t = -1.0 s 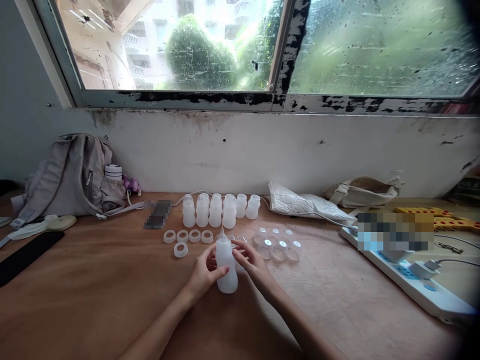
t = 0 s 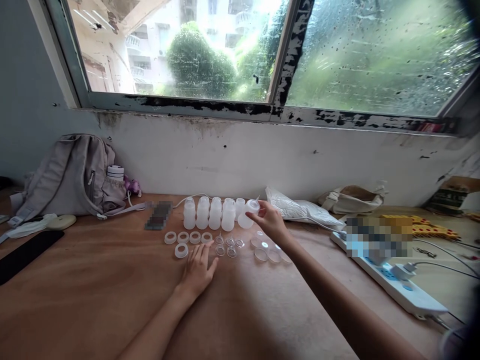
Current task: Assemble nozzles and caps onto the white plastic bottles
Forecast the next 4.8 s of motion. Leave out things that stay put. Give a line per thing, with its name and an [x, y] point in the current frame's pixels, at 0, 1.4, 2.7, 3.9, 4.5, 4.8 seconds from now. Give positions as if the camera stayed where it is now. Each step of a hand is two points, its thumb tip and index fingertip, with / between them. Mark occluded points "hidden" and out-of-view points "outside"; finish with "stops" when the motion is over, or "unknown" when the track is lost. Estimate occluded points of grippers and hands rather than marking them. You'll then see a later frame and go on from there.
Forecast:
white screw collar ring: [207, 238] [209, 239] [227, 262] [226, 266] [231, 265] [228, 262]
clear pointed nozzle: [232, 251] [234, 253] [237, 262] [229, 265] [233, 265] [230, 261]
left hand: [215, 258]/[216, 242] [209, 257]/[212, 240] [226, 269]/[226, 255] [224, 270]/[227, 262] [228, 269]/[230, 259] [223, 267]/[226, 257]
right hand: [247, 213]/[252, 204] [235, 263]/[232, 250] [241, 268]/[235, 253] [230, 270]/[230, 266] [233, 270]/[227, 258] [229, 268]/[225, 260]

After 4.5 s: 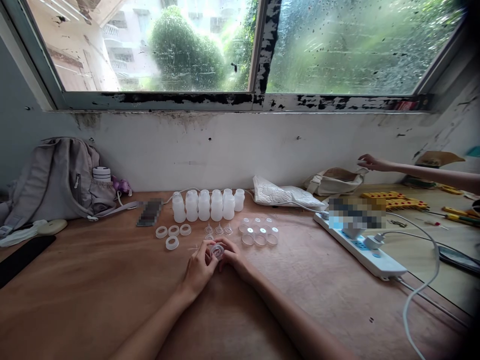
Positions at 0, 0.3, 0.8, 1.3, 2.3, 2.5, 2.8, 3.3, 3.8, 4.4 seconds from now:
clear pointed nozzle: [217, 251] [215, 248] [214, 247] [214, 251] [214, 248] [214, 248] [213, 248] [214, 246] [212, 242] [213, 248]
left hand: [214, 255]/[216, 246] [210, 254]/[213, 245] [211, 251]/[213, 245] [212, 247]/[214, 251] [212, 254]/[215, 246] [211, 255]/[215, 247] [211, 252]/[214, 248] [213, 254]/[214, 246] [210, 250]/[210, 241] [205, 244]/[212, 238]
right hand: [219, 255]/[213, 245] [216, 254]/[212, 247] [215, 250]/[212, 248] [215, 247]/[214, 257] [219, 252]/[214, 249] [219, 253]/[215, 250] [217, 250]/[215, 251] [218, 253]/[216, 249] [219, 246]/[216, 238] [216, 247]/[215, 247]

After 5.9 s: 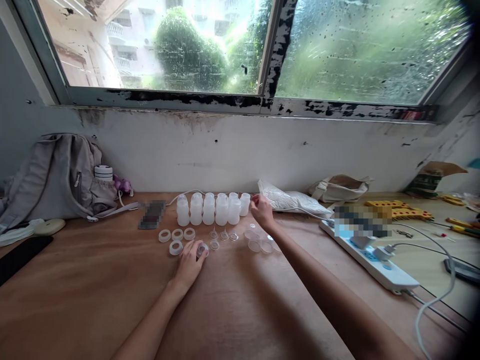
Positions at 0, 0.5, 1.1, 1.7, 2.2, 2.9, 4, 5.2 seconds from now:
white plastic bottle with nozzle: [234, 212] [234, 212] [238, 209] [216, 250] [217, 255] [217, 263] [217, 254] [234, 211]
clear plastic cap: [254, 244] [254, 244] [254, 244] [253, 245] [250, 238] [240, 256] [233, 240] [236, 198]
left hand: [206, 250]/[206, 244] [207, 250]/[203, 237] [210, 251]/[206, 238] [218, 261]/[213, 242] [218, 264]/[217, 249] [216, 270]/[214, 258] [217, 265]/[212, 249] [207, 252]/[204, 243]
right hand: [253, 203]/[252, 201] [249, 237]/[249, 228] [237, 205]/[243, 202] [256, 239]/[252, 231] [258, 235]/[256, 232] [245, 253]/[244, 252] [237, 237]/[234, 232] [234, 200]/[234, 195]

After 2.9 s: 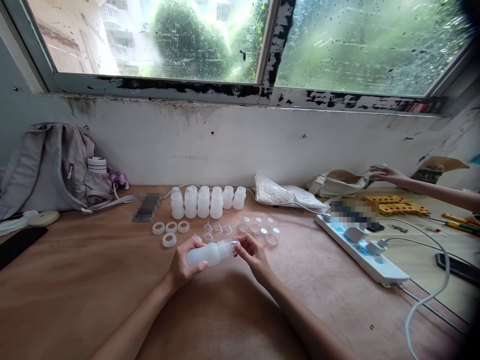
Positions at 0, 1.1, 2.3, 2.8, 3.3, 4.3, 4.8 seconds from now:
white plastic bottle with nozzle: [209, 255] [209, 247] [229, 205] stops
white plastic bottle: [239, 198] [239, 198] hidden [239, 198] [250, 198] [225, 243] [226, 242]
white screw collar ring: hidden hidden [197, 242] [197, 243] [200, 241] [211, 235] [209, 234]
clear pointed nozzle: hidden hidden [197, 240] [197, 241] [200, 239] [211, 232] [205, 232]
clear plastic cap: [232, 248] [225, 233] [231, 192] stops
left hand: [207, 261]/[205, 251] [208, 257]/[204, 241] [200, 244]/[197, 236] [201, 244]/[199, 236] [203, 245]/[202, 233] [206, 230]/[210, 234] [207, 229]/[209, 231]
right hand: [236, 245]/[236, 245] [228, 229]/[226, 225] [228, 194]/[229, 188] [243, 200]/[242, 191] [255, 197]/[256, 195] [222, 255]/[227, 229] [229, 252]/[225, 231]

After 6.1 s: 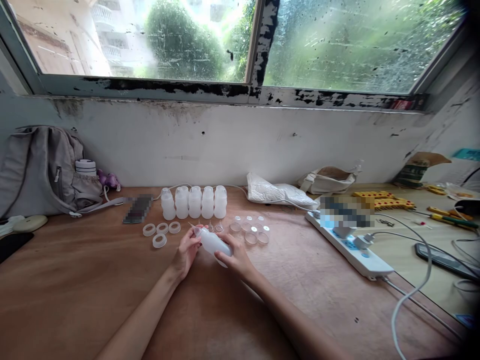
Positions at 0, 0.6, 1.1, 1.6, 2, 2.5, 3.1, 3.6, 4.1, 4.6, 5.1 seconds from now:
white plastic bottle: [215, 247] [216, 249] [207, 261] [205, 260] [207, 272] [204, 262] [206, 270] [211, 247] [203, 247] [201, 244] [207, 245]
white screw collar ring: [203, 235] [206, 235] [198, 249] [194, 248] [193, 254] [194, 251] [197, 252] [208, 229] [204, 229] [204, 226] [216, 232]
clear pointed nozzle: [197, 229] [200, 228] [193, 232] [186, 237] [184, 238] hidden hidden [205, 220] [204, 219] [205, 218] [221, 226]
left hand: [201, 234]/[204, 228] [199, 232]/[201, 228] [201, 235]/[199, 229] [201, 237]/[198, 236] [200, 245]/[195, 246] [201, 237]/[196, 235] [199, 240]/[194, 238] [202, 235]/[201, 231] [206, 237]/[202, 231] [205, 236]/[199, 226] [213, 244]/[208, 234]
right hand: [217, 252]/[213, 237] [216, 244]/[213, 241] [204, 271]/[207, 252] [201, 273]/[206, 255] [208, 262]/[198, 272] [200, 277]/[204, 255] [201, 270]/[204, 262] [215, 243]/[212, 239] [234, 232]/[230, 221] [240, 228]/[238, 223] [247, 220]/[247, 211]

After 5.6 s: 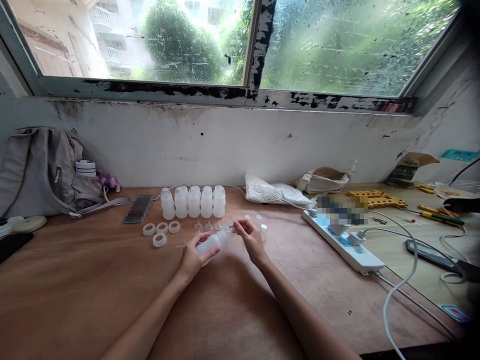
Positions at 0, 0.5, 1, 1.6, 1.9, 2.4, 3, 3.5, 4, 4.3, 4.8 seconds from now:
white plastic bottle: [210, 247] [213, 249] [217, 259] [212, 246] [239, 208] [232, 197] stops
white screw collar ring: [221, 238] [225, 242] [231, 252] [224, 236] [250, 201] [234, 188] stops
clear pointed nozzle: [227, 233] [231, 238] [237, 248] [229, 233] hidden hidden hidden hidden hidden hidden hidden
clear plastic cap: [229, 231] [231, 238] [237, 247] [229, 232] [255, 198] [235, 184] stops
white screw collar ring: [159, 240] [159, 240] [159, 240] [159, 240] [159, 240] [159, 240] [159, 240] [155, 241] [185, 239] [202, 238] [199, 237]
left hand: [217, 249]/[212, 234] [220, 252]/[217, 241] [224, 264]/[219, 251] [216, 246]/[211, 235] [189, 226]/[190, 226] [188, 224]/[190, 226] [198, 231]/[196, 226] [179, 228]/[182, 225] [179, 233]/[176, 225] [205, 241]/[203, 230] [204, 241]/[198, 230]
right hand: [235, 223]/[235, 224] [235, 228]/[228, 233] [241, 239]/[232, 245] [233, 226]/[229, 229] [253, 197]/[255, 195] [233, 184]/[237, 182] [229, 195]/[234, 183] [216, 222]/[212, 216] [203, 239]/[201, 233] [212, 234]/[210, 228] [210, 245]/[201, 230]

